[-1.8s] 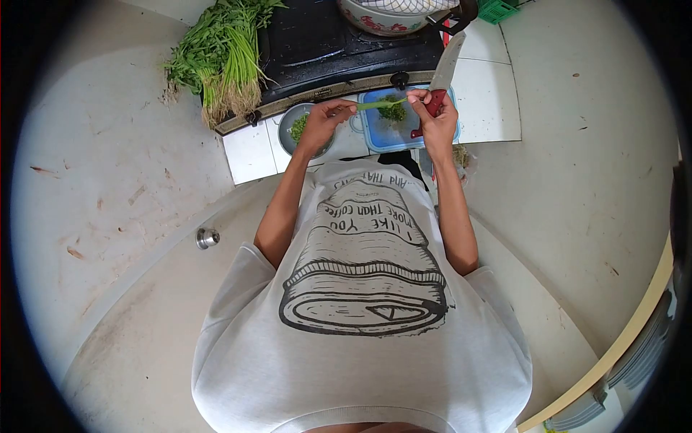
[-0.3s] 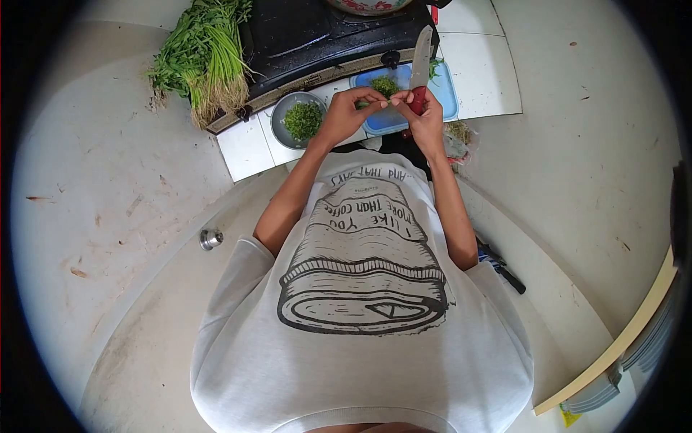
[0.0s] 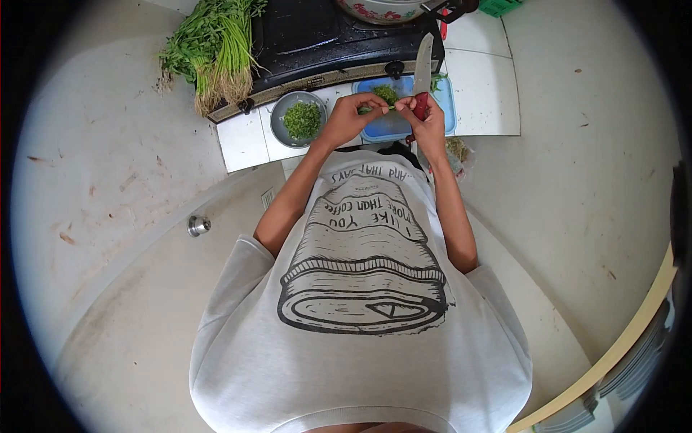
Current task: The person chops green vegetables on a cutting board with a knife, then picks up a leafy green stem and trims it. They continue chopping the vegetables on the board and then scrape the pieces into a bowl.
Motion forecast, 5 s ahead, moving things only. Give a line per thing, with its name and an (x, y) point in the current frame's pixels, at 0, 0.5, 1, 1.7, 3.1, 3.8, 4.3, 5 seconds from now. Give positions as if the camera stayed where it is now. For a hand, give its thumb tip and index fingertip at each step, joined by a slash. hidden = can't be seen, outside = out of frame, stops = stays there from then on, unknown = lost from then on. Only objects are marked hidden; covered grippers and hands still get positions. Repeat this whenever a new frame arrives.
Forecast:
red-handled kitchen knife: (422, 84) (426, 102) (415, 122) (391, 124) (388, 126) (383, 122) stops
small bunch of green stems: (387, 108) (375, 120) (367, 122) stops
left hand: (385, 112)/(386, 108) (382, 121)/(380, 116) (368, 119)/(369, 116) stops
right hand: (400, 105)/(410, 108) (423, 120)/(429, 124) (421, 135)/(429, 135) (397, 135)/(405, 133) (392, 138)/(401, 136) (387, 134)/(397, 134) stops

